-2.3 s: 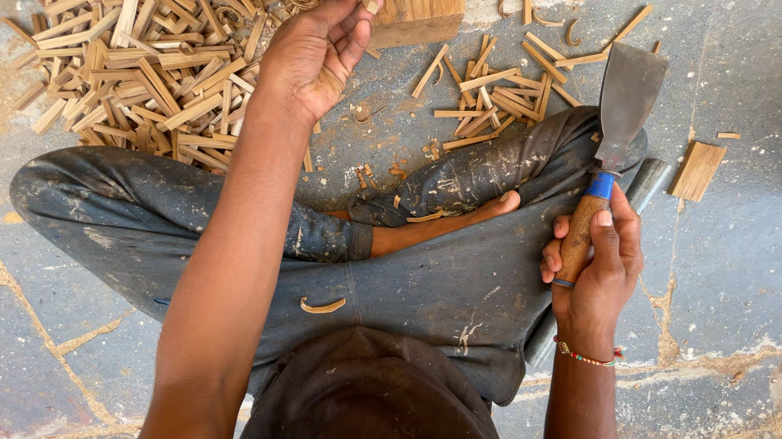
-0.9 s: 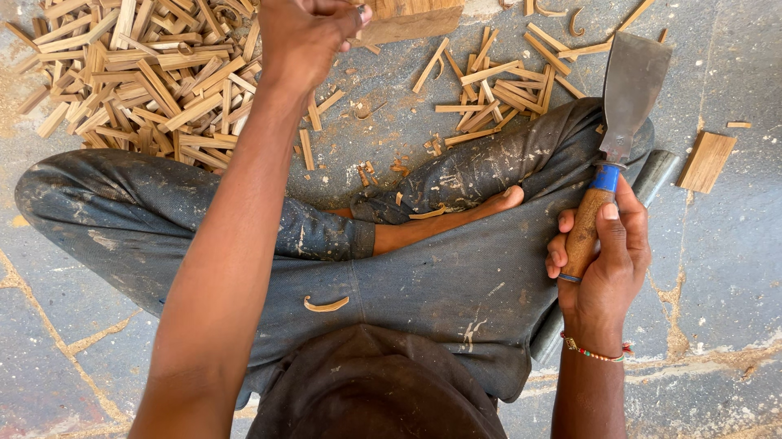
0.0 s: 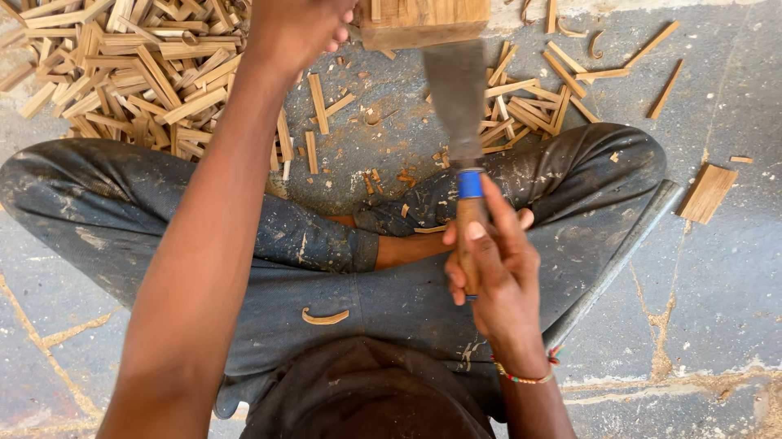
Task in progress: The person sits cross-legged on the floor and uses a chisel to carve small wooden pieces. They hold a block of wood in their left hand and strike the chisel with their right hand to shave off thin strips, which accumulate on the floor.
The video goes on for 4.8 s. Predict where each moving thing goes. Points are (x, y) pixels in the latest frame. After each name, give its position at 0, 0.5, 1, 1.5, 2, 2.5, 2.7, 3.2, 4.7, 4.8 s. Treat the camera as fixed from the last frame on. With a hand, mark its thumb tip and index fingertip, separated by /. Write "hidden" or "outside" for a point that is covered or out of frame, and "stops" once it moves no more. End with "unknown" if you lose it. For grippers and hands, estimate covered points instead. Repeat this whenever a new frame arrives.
wide-bladed chisel with wooden handle and blue band: (467, 168) (392, 155) (388, 147) (385, 128) (400, 164) (395, 141) (391, 150) (392, 82) (608, 193) (607, 189)
left hand: outside/(350, 7) (367, 160)/(380, 110) (363, 128)/(380, 103) (355, 98)/(387, 80) (363, 139)/(393, 119) (381, 149)/(387, 103) (380, 153)/(385, 106) (398, 95)/(392, 43) outside/(389, 7) (382, 0)/(379, 11)
right hand: (476, 226)/(483, 176) (403, 203)/(410, 162) (402, 189)/(404, 154) (399, 156)/(401, 128) (416, 207)/(418, 173) (413, 182)/(411, 153) (404, 187)/(403, 159) (414, 121)/(410, 95) (594, 246)/(607, 206) (596, 241)/(608, 200)

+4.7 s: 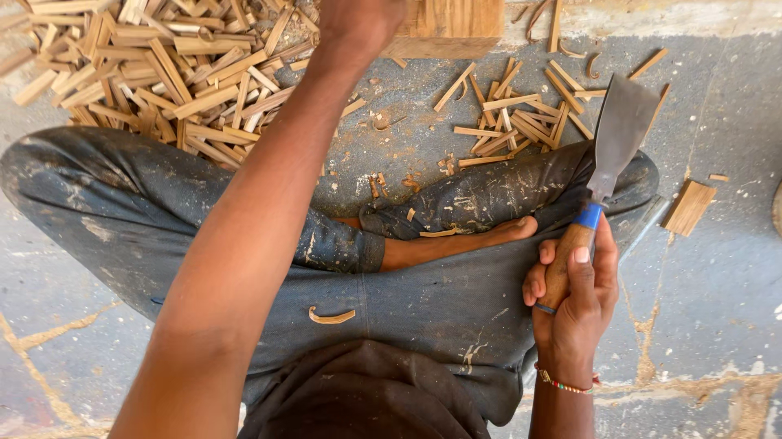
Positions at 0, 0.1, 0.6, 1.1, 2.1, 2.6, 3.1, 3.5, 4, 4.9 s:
wide-bladed chisel with wooden handle and blue band: (595, 200) (595, 196) (593, 194) (561, 190) (408, 117) (449, 89) (590, 281) (581, 257) (593, 253) (600, 245)
thin wooden strip: hidden hidden (382, 27) (402, 12) (402, 12) (402, 12) outside (352, 43) (318, 42) (296, 15)
left hand: outside/(390, 9) (385, 1)/(381, 11) outside/(373, 8) outside/(351, 11) (409, 162)/(409, 89) (379, 63)/(370, 27) (413, 7)/outside (347, 43)/(358, 22) (300, 43)/(315, 14) (253, 0)/outside
right hand: (582, 247)/(592, 212) (584, 244)/(593, 206) (582, 243)/(592, 204) (565, 239)/(566, 200) (426, 155)/(420, 136) (456, 142)/(448, 121) (556, 324)/(573, 301) (555, 303)/(570, 281) (561, 284)/(581, 280) (567, 272)/(582, 273)

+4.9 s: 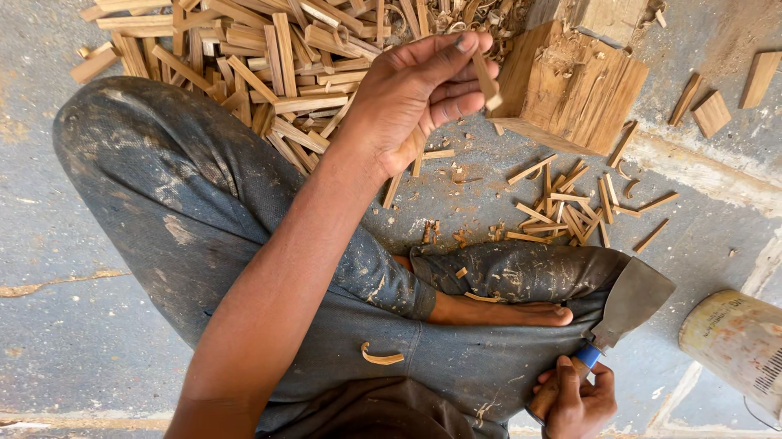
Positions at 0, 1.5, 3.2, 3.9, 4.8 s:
thin wooden strip: (485, 77) (485, 93) hidden hidden hidden
thin wooden strip: (418, 162) (418, 162) (418, 162) (428, 152) (497, 151)

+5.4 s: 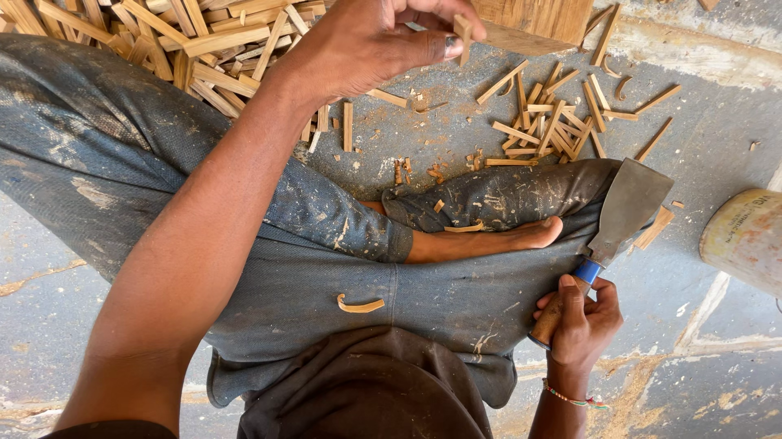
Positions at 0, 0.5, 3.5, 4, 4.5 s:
wide-bladed chisel with wooden handle and blue band: (594, 259) (593, 257) hidden (517, 215) (490, 188)
thin wooden strip: (462, 39) (466, 51) hidden hidden (524, 37)
left hand: (462, 49)/(479, 30) (458, 68)/(480, 53) outside outside (462, 199)/(488, 157)

